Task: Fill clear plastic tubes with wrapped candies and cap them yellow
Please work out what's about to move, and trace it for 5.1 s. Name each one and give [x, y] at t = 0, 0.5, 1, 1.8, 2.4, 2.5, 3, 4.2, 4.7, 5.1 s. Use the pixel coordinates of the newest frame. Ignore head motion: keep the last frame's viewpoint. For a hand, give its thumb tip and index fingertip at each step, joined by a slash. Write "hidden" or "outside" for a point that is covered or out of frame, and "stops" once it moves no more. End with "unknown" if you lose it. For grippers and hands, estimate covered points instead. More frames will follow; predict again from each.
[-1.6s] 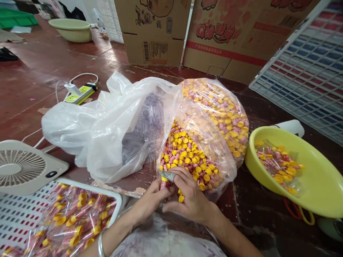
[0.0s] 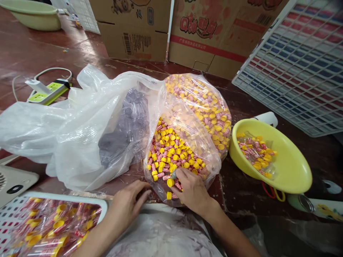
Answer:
pink candy tube with yellow cap: hidden hidden hidden hidden hidden [158, 178] [149, 180] [127, 179] [134, 177] [138, 173]
pink candy tube with yellow cap: hidden hidden hidden hidden hidden hidden hidden [161, 169] [152, 175] [151, 166]
left hand: [151, 190]/[153, 190] [167, 187]/[167, 181] [139, 159]/[134, 160] [155, 191]/[156, 187] [145, 188]/[146, 187] [145, 189]/[148, 186] [154, 184]/[155, 179] [136, 175]/[137, 170] [144, 173]/[146, 170] [150, 170]/[152, 168]
right hand: [171, 185]/[174, 182] [168, 186]/[167, 186] [251, 157]/[252, 154] [167, 180]/[168, 184] [154, 179]/[154, 181] [154, 179]/[157, 181] [143, 200]/[147, 177] [161, 166]/[168, 168] [142, 180]/[147, 159] [141, 177]/[146, 165]

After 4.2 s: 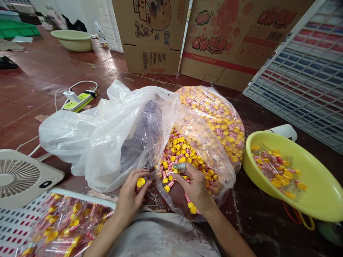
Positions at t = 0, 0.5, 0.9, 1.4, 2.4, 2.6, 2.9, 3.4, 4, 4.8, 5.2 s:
pink candy tube with yellow cap: [141, 183] [147, 182] [151, 178] hidden hidden hidden hidden hidden hidden hidden hidden
pink candy tube with yellow cap: [174, 176] [166, 182] [163, 172] hidden hidden hidden hidden hidden hidden hidden hidden
pink candy tube with yellow cap: hidden hidden hidden hidden [167, 187] [159, 185] [131, 164] [151, 186] [153, 190] [140, 160] [143, 166]
pink candy tube with yellow cap: hidden hidden hidden hidden hidden hidden hidden [182, 178] [167, 186] [142, 153] [156, 155]
left hand: [149, 180]/[150, 176] [157, 179]/[158, 176] [163, 177]/[164, 175] [100, 221]/[103, 215] [171, 190]/[168, 195] [165, 189]/[166, 184] [126, 164]/[129, 159] [161, 185]/[161, 180] [168, 190]/[170, 190] [139, 159]/[145, 151] [151, 153]/[160, 148]
right hand: [174, 174]/[181, 176] [156, 186]/[161, 165] [153, 183]/[159, 171] [173, 194]/[170, 195] [155, 205]/[164, 183] [160, 203]/[165, 176] [179, 176]/[178, 178] [184, 171]/[184, 166] [157, 213]/[166, 180] [173, 182]/[172, 184] [277, 157]/[287, 157]

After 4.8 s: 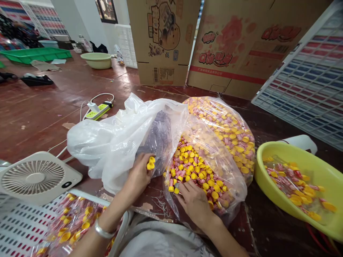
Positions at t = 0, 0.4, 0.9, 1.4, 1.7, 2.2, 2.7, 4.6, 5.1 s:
pink candy tube with yellow cap: [150, 166] [153, 172] [157, 181] [162, 193] [163, 195] [160, 196] hidden hidden hidden
pink candy tube with yellow cap: [152, 160] [164, 163] [165, 156] [170, 191] [171, 194] [167, 196] hidden hidden hidden
pink candy tube with yellow cap: hidden hidden hidden [185, 177] [183, 183] [175, 194] hidden hidden hidden
left hand: [149, 165]/[155, 158] [160, 160]/[169, 155] [169, 159]/[164, 157] [179, 201]/[176, 197] [181, 203]/[178, 200] [179, 203]/[180, 198] [61, 229]/[59, 230] [173, 199]/[171, 189] [177, 204]/[179, 200]
right hand: [181, 191]/[180, 192] [292, 170]/[303, 170] [193, 191]/[190, 192] [190, 180]/[188, 175] [189, 182]/[186, 177] [167, 210]/[173, 190] [190, 184]/[191, 180] unknown

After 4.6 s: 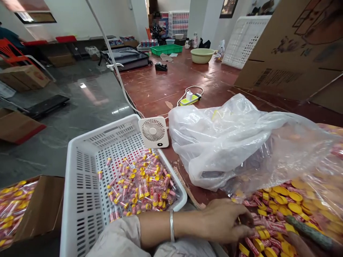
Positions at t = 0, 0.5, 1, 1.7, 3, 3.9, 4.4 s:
pink candy tube with yellow cap: hidden [269, 237] [262, 232] [226, 182] [247, 219] [241, 194] [249, 196]
pink candy tube with yellow cap: hidden hidden hidden outside [243, 223] [237, 196] [244, 197]
left hand: [259, 239]/[253, 223] [276, 256]/[270, 251] outside/[281, 250] [235, 185]/[237, 179] [279, 250]/[260, 235] [267, 224]/[253, 211] [283, 229]/[272, 208]

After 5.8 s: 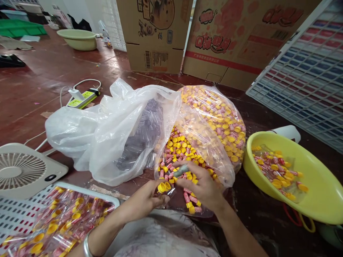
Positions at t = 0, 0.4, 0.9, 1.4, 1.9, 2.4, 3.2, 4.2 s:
pink candy tube with yellow cap: hidden hidden hidden hidden [151, 186] [147, 187] [157, 185] [159, 190]
left hand: [170, 200]/[170, 199] [167, 200]/[170, 196] [159, 180]/[159, 177] [152, 171]/[161, 164] [159, 193]/[162, 182] [155, 193]/[155, 193] [167, 192]/[170, 185] [177, 201]/[176, 198]
right hand: [177, 179]/[174, 171] [177, 176]/[176, 175] [173, 180]/[164, 186] [186, 181]/[180, 183] [281, 161]/[283, 157] [171, 186]/[170, 184] [155, 211]/[160, 182] [166, 183]/[173, 188]

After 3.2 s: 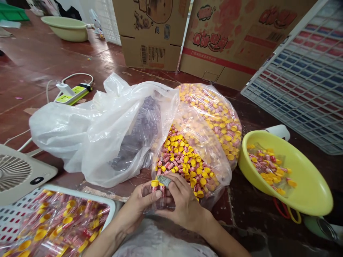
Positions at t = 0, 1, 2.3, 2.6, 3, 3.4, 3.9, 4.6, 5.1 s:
pink candy tube with yellow cap: [163, 190] [167, 196] hidden hidden hidden hidden hidden hidden hidden
pink candy tube with yellow cap: hidden hidden hidden hidden [167, 174] [155, 185] [148, 174] [150, 168] [144, 190]
left hand: [165, 192]/[168, 185] [175, 201]/[175, 198] [95, 204]/[98, 199] [123, 163]/[130, 164] [128, 169]/[132, 164] [158, 189]/[157, 187] [151, 178]/[156, 175] [149, 166]/[155, 165] [152, 190]/[157, 184]
right hand: [153, 212]/[158, 183] [165, 184]/[172, 188] [172, 184]/[169, 184] [170, 181]/[172, 185] [173, 174]/[172, 171] [151, 200]/[151, 178] [164, 181]/[168, 166] [169, 180]/[165, 184] [170, 177]/[169, 186]

